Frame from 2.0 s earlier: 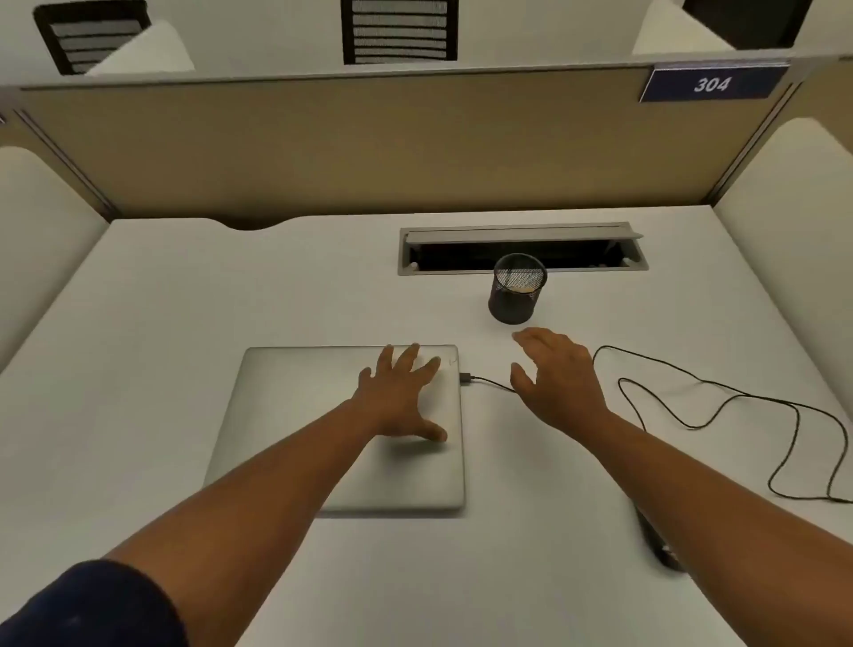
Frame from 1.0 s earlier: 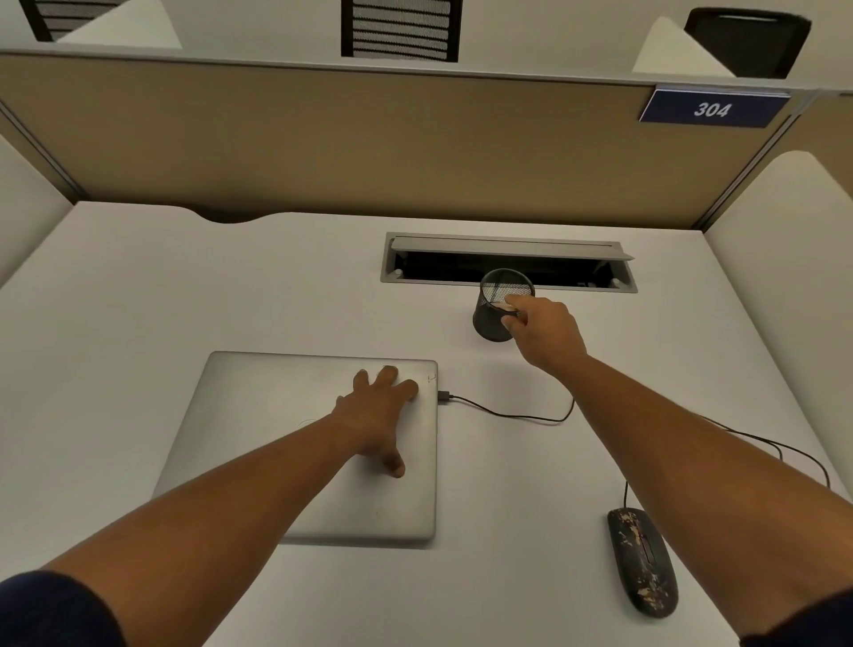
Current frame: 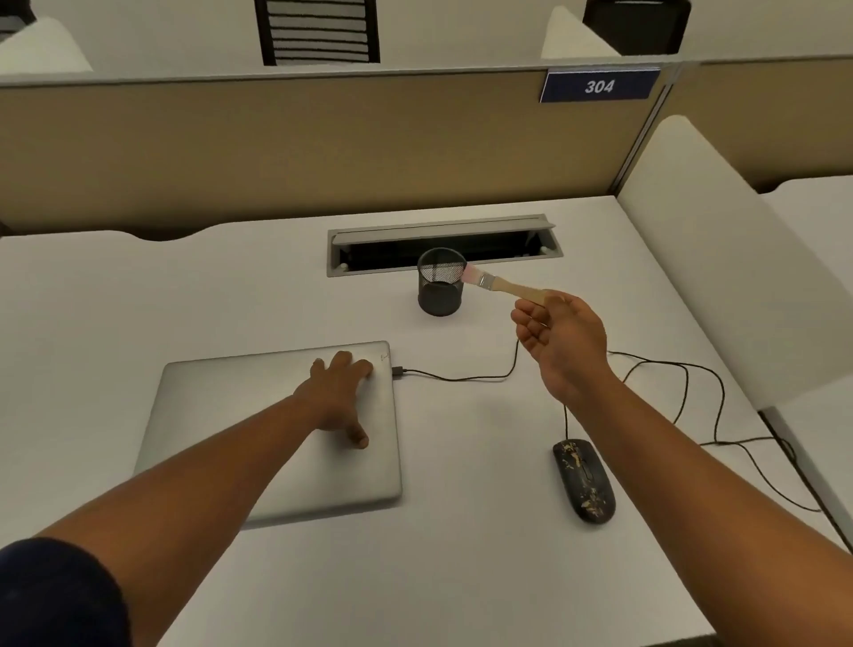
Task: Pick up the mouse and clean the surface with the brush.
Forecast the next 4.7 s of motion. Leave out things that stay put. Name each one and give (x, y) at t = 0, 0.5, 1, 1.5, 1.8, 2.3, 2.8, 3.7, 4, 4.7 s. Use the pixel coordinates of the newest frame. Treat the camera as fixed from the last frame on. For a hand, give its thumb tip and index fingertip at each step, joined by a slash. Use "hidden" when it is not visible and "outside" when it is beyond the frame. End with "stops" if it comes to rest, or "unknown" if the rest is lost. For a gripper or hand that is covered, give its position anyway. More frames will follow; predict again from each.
small wooden brush with pink bristles: (513, 288) (633, 392) (683, 459) (672, 466) (669, 467) (678, 529) outside outside outside outside
black wired mouse: (584, 480) (584, 480) (584, 480) (584, 477) (582, 476) (593, 532) outside outside outside outside
left hand: (367, 446)/(367, 369) (570, 502)/(545, 399) (623, 541)/(564, 410) (616, 537)/(566, 415) (608, 532)/(566, 416) (591, 606)/(603, 461) outside/(625, 607) outside outside outside
right hand: (552, 296)/(539, 293) (690, 402)/(667, 405) (731, 478)/(701, 475) (723, 483)/(684, 474) (720, 482)/(680, 475) (733, 558)/(692, 539) outside outside outside outside

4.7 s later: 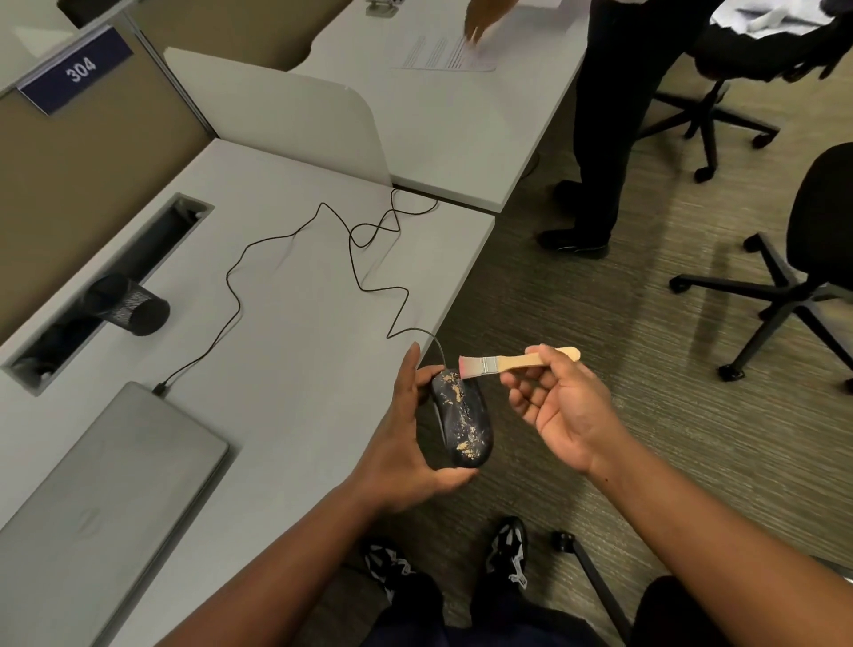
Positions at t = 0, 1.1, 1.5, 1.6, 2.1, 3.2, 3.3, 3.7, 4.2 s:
small wooden brush with pink bristles: (517, 362) (479, 410) (486, 419) (490, 418) (506, 402) (500, 440) (507, 438) (532, 431) (501, 421)
black wired mouse: (461, 418) (446, 436) (440, 426) (439, 423) (444, 420) stops
left hand: (477, 476)/(419, 347) (462, 490)/(421, 369) (457, 479)/(416, 360) (456, 476)/(416, 358) (461, 473)/(418, 354) (465, 475)/(410, 355) (466, 472)/(410, 354) (468, 463)/(406, 345) (463, 464)/(411, 350)
right hand: (534, 351)/(522, 352) (479, 401)/(475, 410) (489, 411)/(486, 422) (492, 412)/(492, 425) (512, 399)/(498, 387) (510, 458)/(489, 442) (515, 458)/(494, 442) (521, 446)/(517, 437) (504, 421)/(495, 415)

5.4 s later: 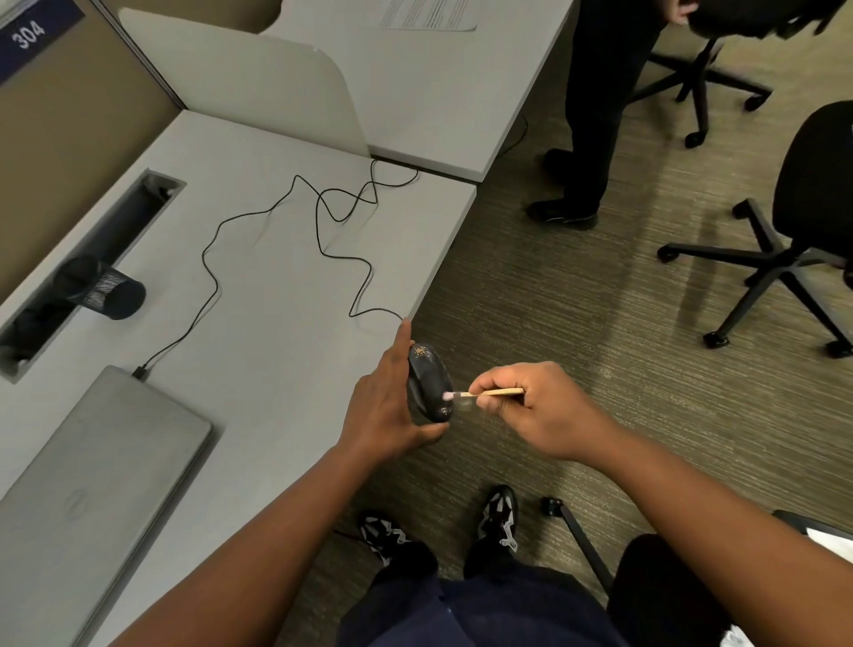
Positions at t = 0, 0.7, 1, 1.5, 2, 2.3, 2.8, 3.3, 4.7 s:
small wooden brush with pink bristles: (482, 394) (471, 405) (472, 395) (486, 416) (489, 394) (495, 402) (465, 423) (483, 424) (488, 389)
black wired mouse: (429, 382) (426, 381) (424, 384) (422, 382) (426, 386) (423, 387) (429, 390) (435, 397) (442, 396)
left hand: (451, 430)/(407, 317) (449, 429)/(406, 314) (447, 431)/(403, 316) (446, 429)/(397, 315) (450, 435)/(405, 320) (447, 434)/(400, 319) (448, 444)/(409, 325) (455, 448)/(422, 328) (457, 448)/(421, 347)
right hand: (481, 398)/(469, 397) (472, 414)/(458, 410) (472, 407)/(460, 403) (497, 431)/(475, 428) (487, 399)/(484, 395) (498, 408)/(490, 405) (472, 429)/(455, 431) (491, 430)/(474, 433) (479, 392)/(471, 381)

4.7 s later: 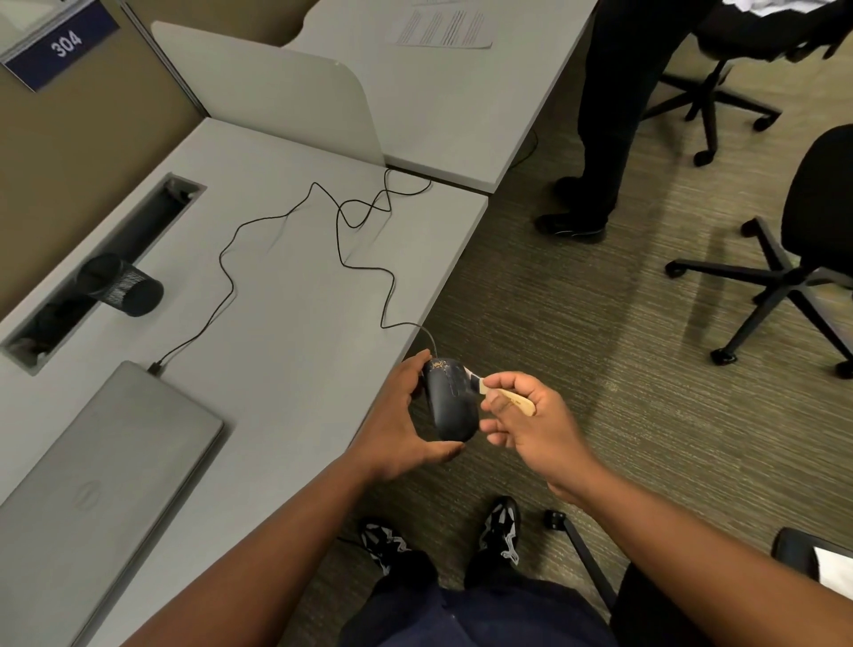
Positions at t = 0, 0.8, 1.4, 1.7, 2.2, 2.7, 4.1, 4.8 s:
small wooden brush with pink bristles: (497, 394) (493, 395) (502, 362) (502, 384) (507, 377) (500, 355) (483, 366) (487, 357)
left hand: (464, 451)/(431, 351) (459, 447)/(428, 341) (458, 442)/(433, 338) (453, 439)/(423, 339) (451, 442)/(426, 339) (455, 455)/(439, 341) (453, 464)/(443, 342) (457, 467)/(440, 342)
right hand: (487, 396)/(481, 384) (479, 396)/(475, 383) (498, 364)/(484, 353) (503, 390)/(482, 385) (507, 386)/(494, 379) (499, 353)/(495, 355) (474, 372)/(476, 371) (479, 364)/(474, 359)

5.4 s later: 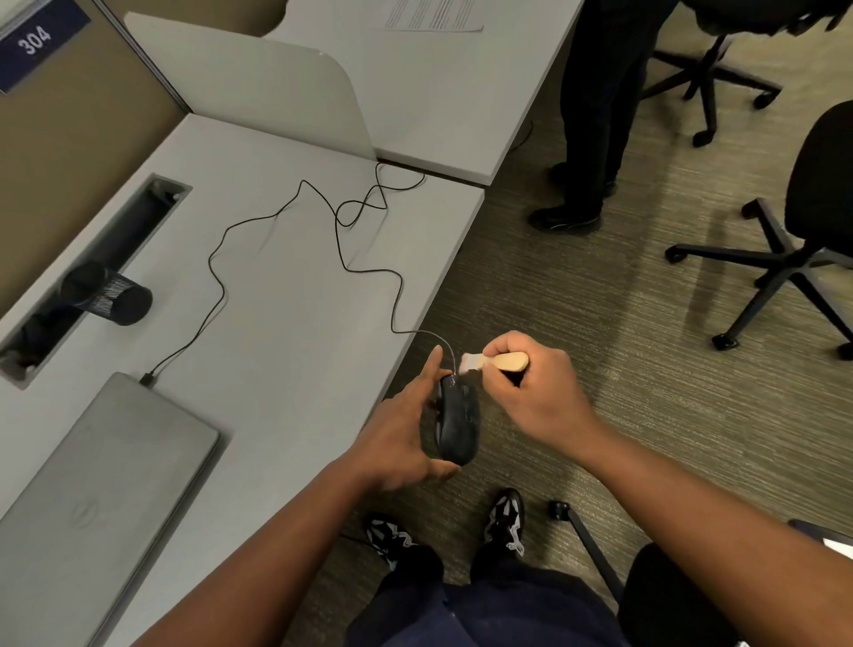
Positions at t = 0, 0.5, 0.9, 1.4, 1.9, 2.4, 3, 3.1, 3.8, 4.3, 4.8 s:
small wooden brush with pink bristles: (493, 362) (494, 361) (505, 355) (501, 364) (500, 368) (491, 369) (503, 360) (501, 364) (508, 351) (500, 370) (496, 354)
black wired mouse: (457, 419) (461, 419) (460, 419) (460, 426) (461, 428) (464, 425) (462, 427) (462, 429) (465, 432) (465, 435) (469, 439)
left hand: (460, 472)/(440, 341) (460, 473)/(438, 343) (461, 474)/(435, 344) (462, 483)/(437, 352) (461, 485)/(436, 355) (462, 480)/(448, 356) (460, 483)/(450, 357) (458, 485)/(450, 360) stops
right hand: (483, 367)/(482, 367) (490, 357)/(488, 361) (501, 352)/(497, 359) (495, 365)/(495, 369) (498, 366)/(497, 372) (491, 376)/(482, 367) (502, 361)/(496, 360) (504, 364)/(496, 363) (508, 351)/(498, 351) (497, 368)/(490, 369) (494, 353)/(486, 352)

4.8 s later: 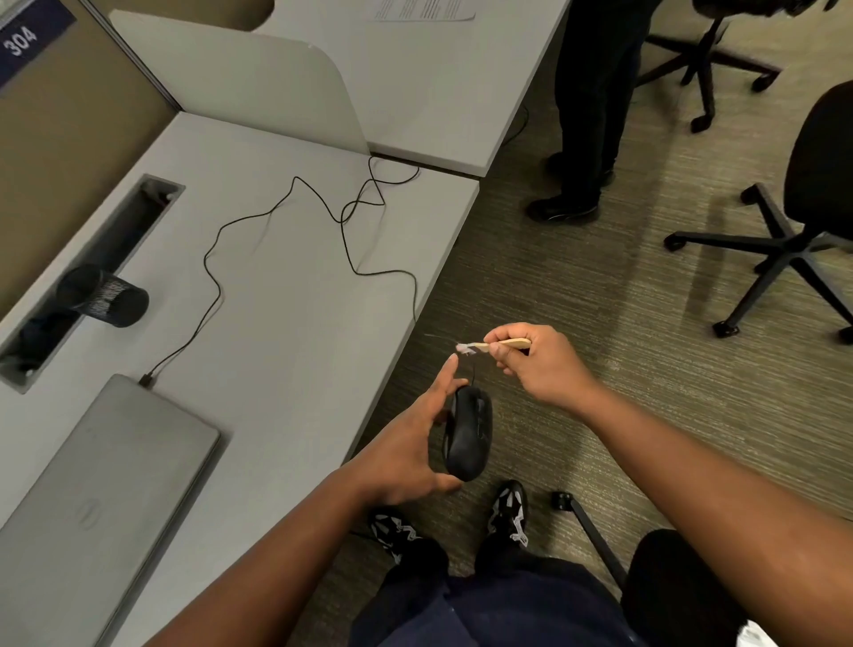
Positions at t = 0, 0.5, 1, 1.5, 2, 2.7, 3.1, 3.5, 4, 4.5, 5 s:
small wooden brush with pink bristles: (493, 347) (502, 339) (489, 326) (506, 341) (510, 348) (498, 356) (497, 356) (501, 367) (502, 360) (495, 372) (502, 359)
black wired mouse: (468, 432) (464, 433) (468, 438) (458, 422) (458, 411) (447, 400) (443, 395) (443, 397) (439, 387) stops
left hand: (460, 485)/(453, 355) (458, 490)/(450, 359) (459, 490)/(455, 360) (459, 478)/(435, 348) (459, 469)/(431, 341) (460, 455)/(427, 336) (458, 447)/(424, 331) (460, 449)/(427, 336) (462, 439)/(413, 335) (465, 441)/(415, 339) (463, 438)/(421, 342)
right hand: (491, 346)/(483, 345) (499, 335)/(491, 339) (486, 328)/(476, 326) (503, 342)/(497, 346) (511, 342)/(510, 354) (499, 363)/(494, 360) (499, 367)/(486, 363) (506, 373)/(491, 368) (508, 370)/(497, 362) (500, 379)/(490, 372) (502, 357)/(495, 359)

